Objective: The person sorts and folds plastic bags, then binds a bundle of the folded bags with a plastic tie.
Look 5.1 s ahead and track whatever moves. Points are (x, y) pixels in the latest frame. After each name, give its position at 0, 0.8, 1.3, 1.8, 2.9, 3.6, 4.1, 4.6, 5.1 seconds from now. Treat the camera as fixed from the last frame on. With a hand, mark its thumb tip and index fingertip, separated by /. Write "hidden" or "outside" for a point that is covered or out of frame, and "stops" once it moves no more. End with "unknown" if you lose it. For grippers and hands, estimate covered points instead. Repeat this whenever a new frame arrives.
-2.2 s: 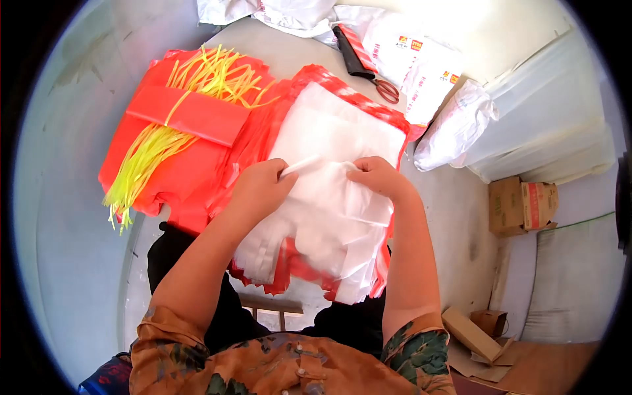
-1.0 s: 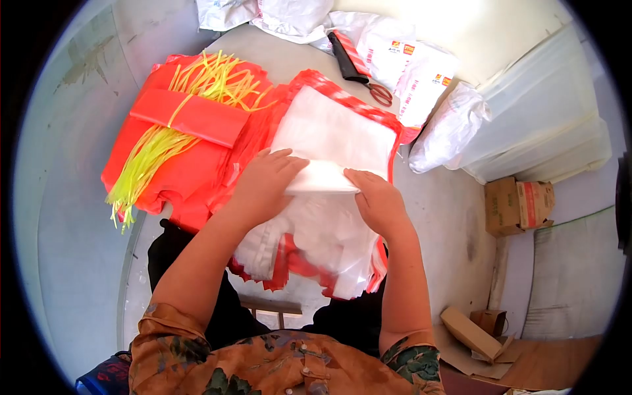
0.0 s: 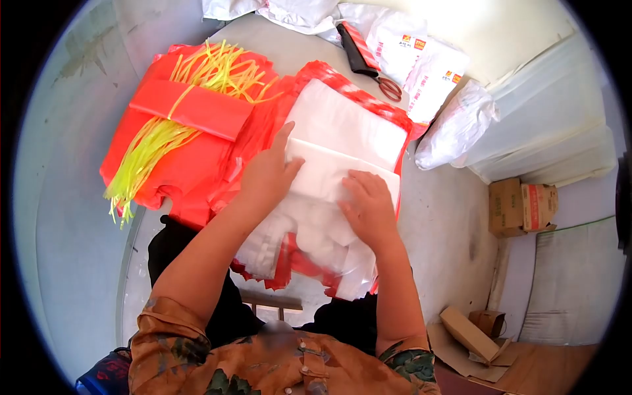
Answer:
left hand: (299, 162)/(288, 125) (309, 195)/(324, 175) (306, 191)/(318, 174) (306, 183)/(308, 175) (309, 206)/(313, 164) (287, 201)/(291, 171) (131, 155)/(128, 152) (128, 154)/(127, 159) (172, 141)/(172, 147)
right hand: (344, 202)/(347, 182) (335, 204)/(340, 174) (349, 204)/(341, 175) (358, 196)/(348, 177) (335, 219)/(347, 195) (336, 191)/(361, 161) (337, 192)/(359, 163) (334, 184)/(363, 159) (337, 176)/(344, 156)

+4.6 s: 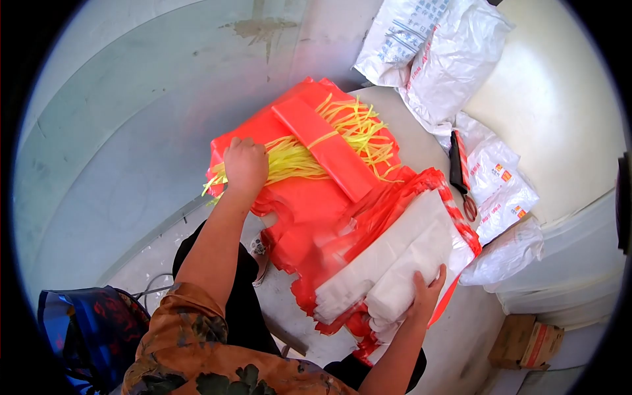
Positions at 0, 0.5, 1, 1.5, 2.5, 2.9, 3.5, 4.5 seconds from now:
bundle of white plastic bags: (410, 272) (411, 275) (424, 282) (405, 277) (407, 276) (410, 279) (410, 269) (405, 281)
yellow plastic tie: hidden (298, 158) (364, 204) (377, 223) (427, 285) (427, 280) (417, 262) (416, 263)
left hand: (262, 154)/(258, 157) (317, 175)/(312, 179) (405, 258)/(400, 257) (405, 267)/(410, 265) (403, 257)/(406, 252) (412, 281)/(416, 269) (410, 273)/(418, 269) (409, 267)/(423, 260)
right hand: (416, 275)/(441, 264) (426, 271)/(431, 257) (441, 279)/(432, 268) (419, 277)/(421, 265) (451, 315)/(449, 318) (445, 267)/(439, 270) (387, 306)/(386, 299) (414, 276)/(419, 266)

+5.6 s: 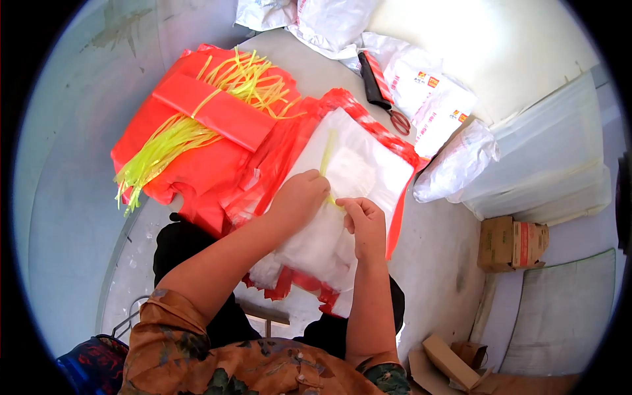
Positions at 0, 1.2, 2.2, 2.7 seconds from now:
yellow plastic tie: (331, 196) (345, 196) (337, 198) (335, 205)
left hand: (324, 192)/(323, 192) (334, 207)/(330, 203) (328, 202)/(327, 202) (322, 194)/(322, 186)
right hand: (346, 204)/(340, 206) (338, 212)/(340, 202) (341, 212)/(338, 207) (347, 225)/(350, 212)

